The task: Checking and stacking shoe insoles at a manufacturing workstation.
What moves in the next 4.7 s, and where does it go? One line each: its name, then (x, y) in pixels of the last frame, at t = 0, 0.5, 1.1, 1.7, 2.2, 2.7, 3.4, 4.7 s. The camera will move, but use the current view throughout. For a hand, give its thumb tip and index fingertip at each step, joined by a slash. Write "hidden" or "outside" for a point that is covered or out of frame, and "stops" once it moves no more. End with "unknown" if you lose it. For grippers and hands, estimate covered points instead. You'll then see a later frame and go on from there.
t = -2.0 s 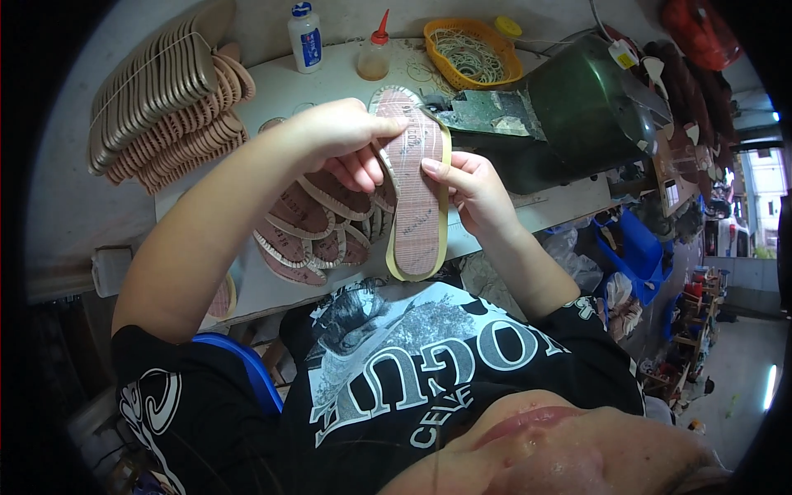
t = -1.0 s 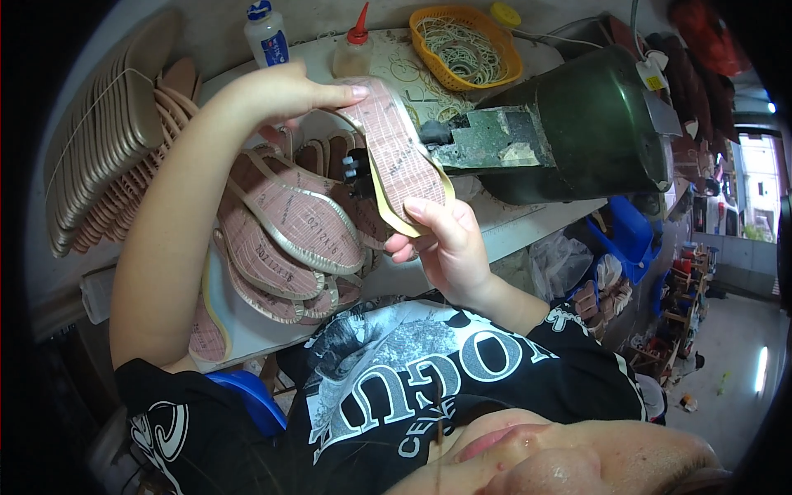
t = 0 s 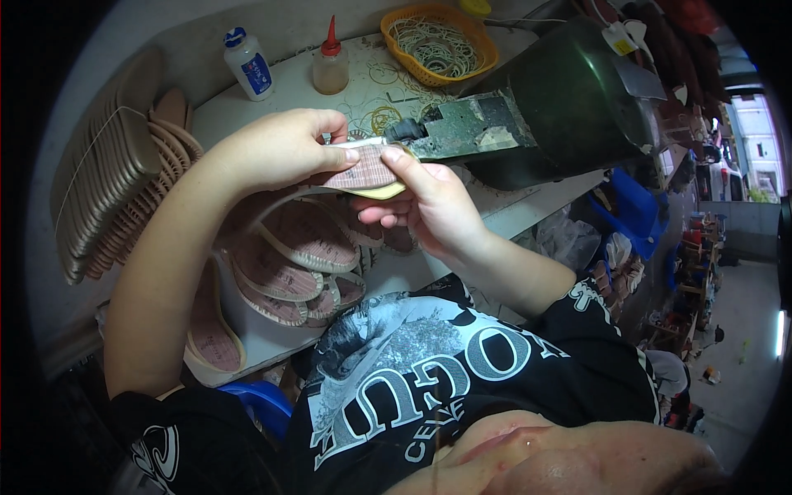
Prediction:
pink insole with gold edging: (324, 177) (320, 241) (418, 212) (356, 175) (256, 234) (281, 257) stops
pink insole with gold edging: (213, 322) (213, 322) (213, 322) (213, 312) (214, 305) (208, 295) (384, 257) (352, 188)
left hand: (352, 161)/(332, 160) (361, 159)/(347, 172) (377, 153)/(347, 189) (334, 99)/(321, 133) (203, 313)/(173, 321) (231, 301)/(198, 296) (372, 261)/(377, 229) (355, 122)/(343, 111)
right hand: (397, 151)/(364, 170) (392, 145)/(368, 161) (446, 235)/(431, 243) (388, 197)/(367, 205) (297, 270)/(289, 199) (370, 275)/(348, 234) (394, 255)/(362, 241) (394, 241)/(373, 223)

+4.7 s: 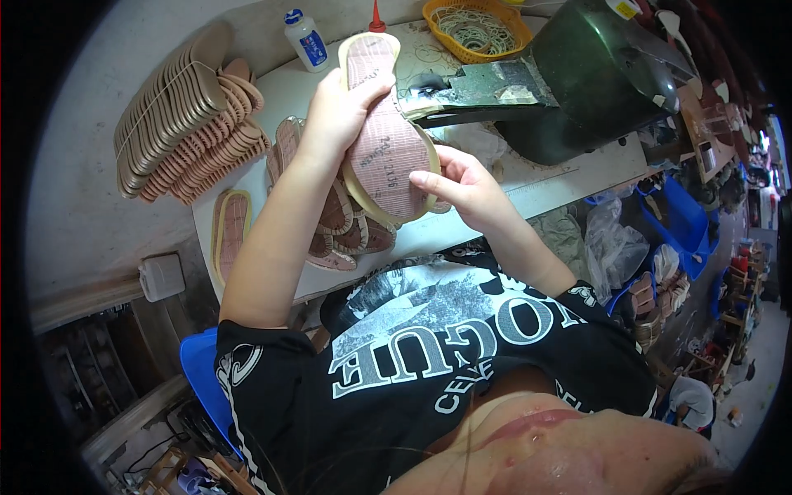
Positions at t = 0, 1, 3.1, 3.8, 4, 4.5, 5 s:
pink insole with gold edging: (384, 134) (393, 109) (415, 142) (400, 89) (397, 88) (369, 101) (362, 161)
left hand: (388, 79)/(381, 74) (390, 55)/(356, 65) (396, 114)/(372, 128) (384, 66)/(372, 45) (397, 95)/(398, 75) (387, 103)/(371, 109) (390, 109)/(373, 128)
right hand: (418, 179)/(402, 166) (412, 146)/(393, 155) (432, 208)/(421, 214) (412, 127)/(393, 129) (414, 115)/(393, 121) (423, 103)/(398, 125) (420, 102)/(403, 120)

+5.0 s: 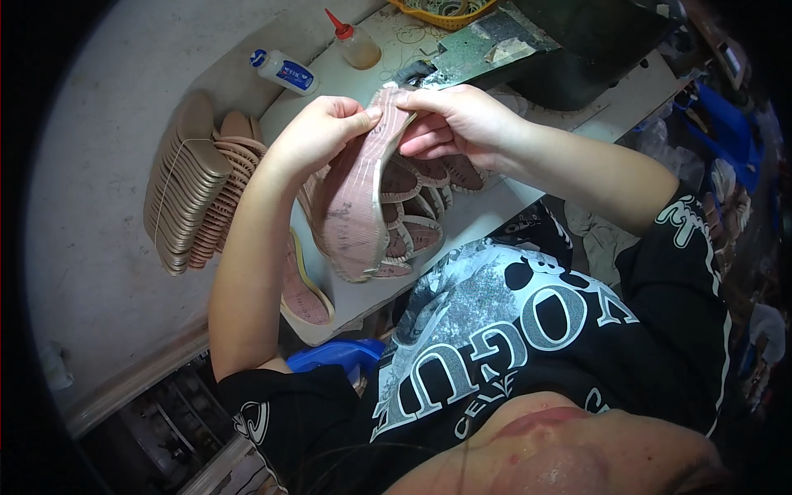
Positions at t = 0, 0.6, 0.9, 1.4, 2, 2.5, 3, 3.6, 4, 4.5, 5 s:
pink insole with gold edging: (360, 186) (431, 143) (423, 123) (355, 195) (398, 260) (418, 247) (405, 264) (372, 271) (323, 233) (302, 221) (302, 221)
pink insole with gold edging: (304, 285) (304, 285) (304, 285) (304, 285) (304, 285) (304, 285) (304, 285) (304, 285) (288, 261) (283, 280) (329, 215)
left hand: (381, 113)/(372, 136) (385, 98)/(372, 131) (374, 88)/(364, 120) (308, 144)/(366, 146) (335, 189)/(383, 168) (381, 267)/(328, 186) (377, 269)/(335, 221) (292, 257)/(298, 235) (311, 267)/(278, 274) (299, 272)/(267, 289) (324, 230)/(306, 215)
right hand: (403, 98)/(397, 119) (462, 144)/(452, 157) (457, 112)/(447, 125) (427, 207)/(421, 213) (457, 288)/(447, 265) (437, 205)/(427, 237) (423, 216)/(422, 248) (418, 234)/(406, 240) (360, 228)/(332, 191) (362, 240)/(332, 197) (376, 263)/(351, 233)

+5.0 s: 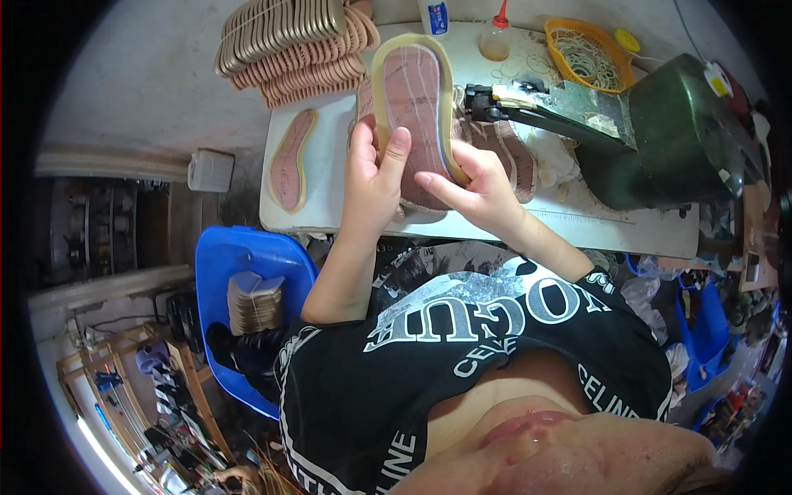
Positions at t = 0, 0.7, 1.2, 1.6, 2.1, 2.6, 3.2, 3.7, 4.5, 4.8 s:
pink insole with gold edging: (416, 126) (457, 153) (473, 145) (470, 123) (499, 112) (502, 106) (495, 88) (469, 77) (484, 140) (502, 142)
left hand: (408, 132)/(393, 112) (461, 156)/(466, 144) (475, 147)/(478, 132) (499, 113)/(485, 83) (504, 66)/(490, 64) (508, 57)/(490, 56) (490, 92)/(501, 75) (483, 86)/(477, 75) (506, 96)/(477, 117) (510, 99)/(479, 118)
right hand: (424, 188)/(419, 153) (457, 196)/(443, 179) (474, 186)/(461, 183) (475, 163)/(465, 169) (520, 150)/(502, 136) (505, 157)/(488, 151) (501, 110)/(481, 109) (513, 97)/(484, 104) (485, 147)/(473, 156) (510, 133)/(497, 139)

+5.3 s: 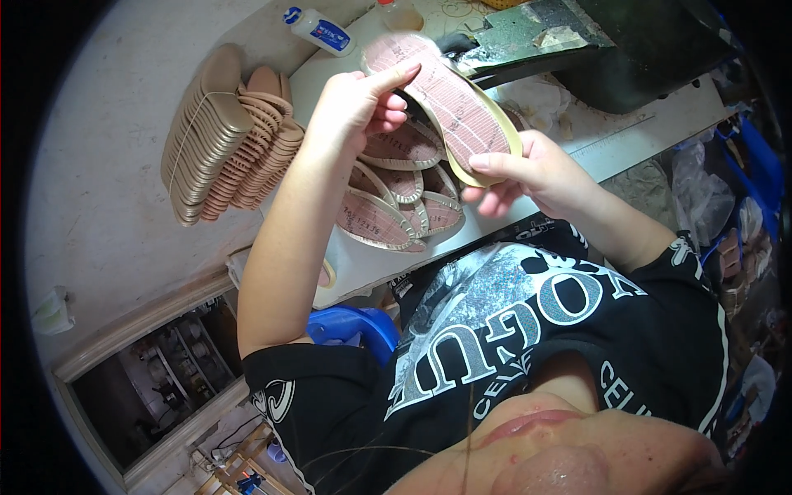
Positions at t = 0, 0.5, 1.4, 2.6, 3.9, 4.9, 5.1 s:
pink insole with gold edging: (448, 105) (424, 74) (372, 125) (442, 101) (413, 161) (420, 161) (427, 159)
left hand: (416, 68)/(395, 90) (387, 43)/(357, 34) (422, 88)/(409, 98) (387, 51)/(384, 84) (415, 169)/(411, 155) (423, 156)/(434, 156) (419, 157)/(431, 153)
right hand: (475, 163)/(468, 179) (444, 96)/(430, 113) (448, 63)/(432, 95) (475, 99)/(459, 113) (449, 163)/(457, 147) (441, 151)/(450, 144) (440, 147)/(446, 144)

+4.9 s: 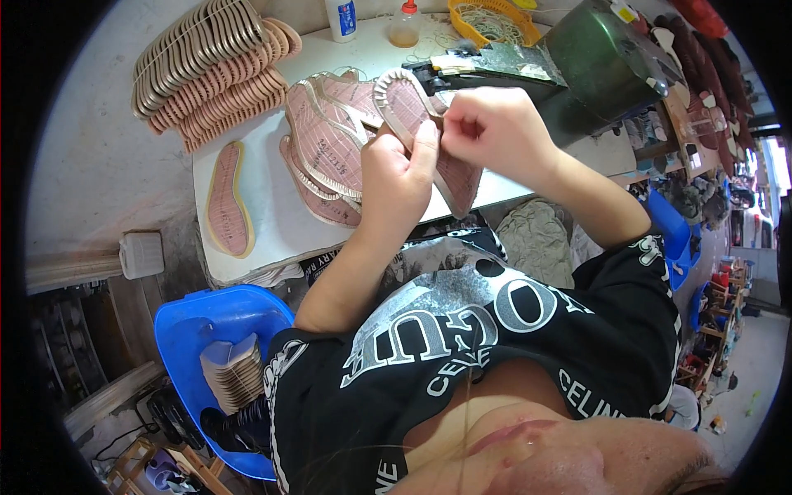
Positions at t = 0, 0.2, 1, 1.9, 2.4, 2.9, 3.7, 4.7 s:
pink insole with gold edging: (424, 136) (432, 136) (434, 114) (412, 114) (345, 178) (377, 180) (399, 194) hidden
pink insole with gold edging: (229, 199) (229, 199) (229, 199) (229, 199) (229, 199) (229, 199) (227, 202) (399, 148)
left hand: (433, 131)/(435, 139) (430, 130)/(434, 136) (418, 63)/(408, 70) (390, 54)/(396, 60) (308, 117)/(353, 122) (331, 160)/(360, 156) (239, 214)/(206, 225) (373, 125)/(380, 116)
right hand: (450, 131)/(461, 128) (451, 128)/(456, 128) (482, 150)/(458, 138) (431, 159)/(434, 169) (395, 273)/(400, 242) (400, 247)/(396, 233) (431, 205)/(389, 202) (430, 172)/(398, 170)

